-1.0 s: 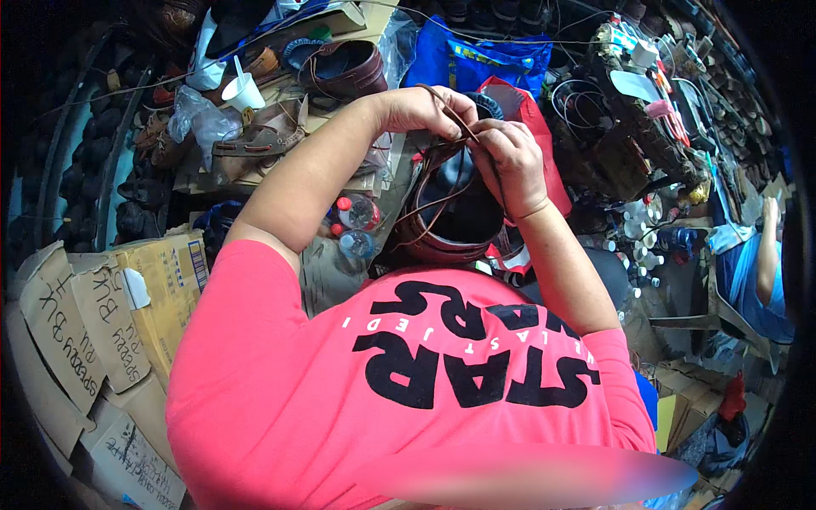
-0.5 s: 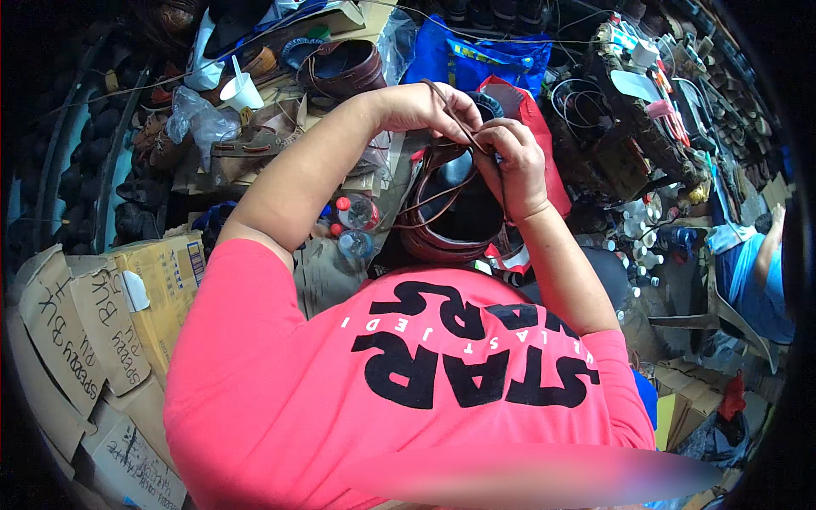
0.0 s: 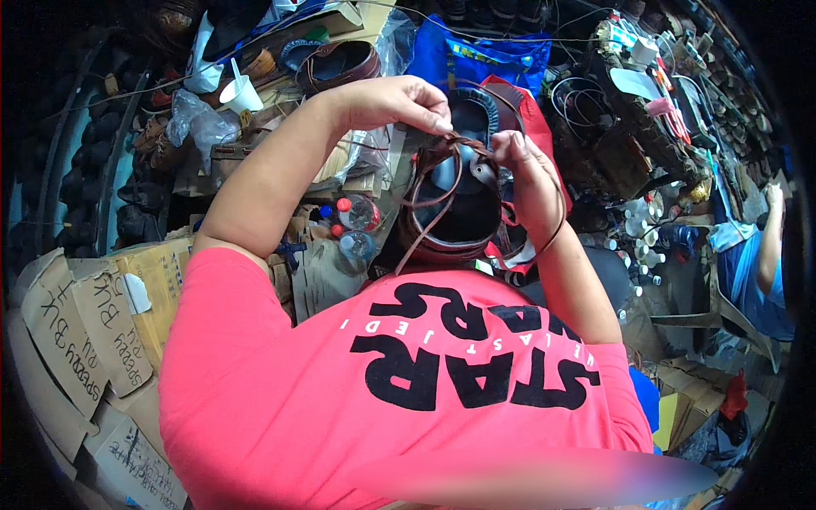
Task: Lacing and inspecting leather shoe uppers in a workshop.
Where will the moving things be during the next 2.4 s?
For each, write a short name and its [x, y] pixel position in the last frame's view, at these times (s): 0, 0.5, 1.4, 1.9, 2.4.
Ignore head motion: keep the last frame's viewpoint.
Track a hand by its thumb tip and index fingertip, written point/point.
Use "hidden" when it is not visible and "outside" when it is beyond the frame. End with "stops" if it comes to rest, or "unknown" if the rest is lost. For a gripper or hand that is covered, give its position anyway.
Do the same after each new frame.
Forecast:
left hand: [447, 133]/[430, 126] [386, 117]/[356, 118] [441, 152]/[420, 113] [421, 171]/[411, 157] [471, 107]/[480, 92]
right hand: [516, 139]/[495, 146] [586, 159]/[574, 199] [499, 181]/[496, 180] [464, 124]/[448, 115] [471, 120]/[458, 137]

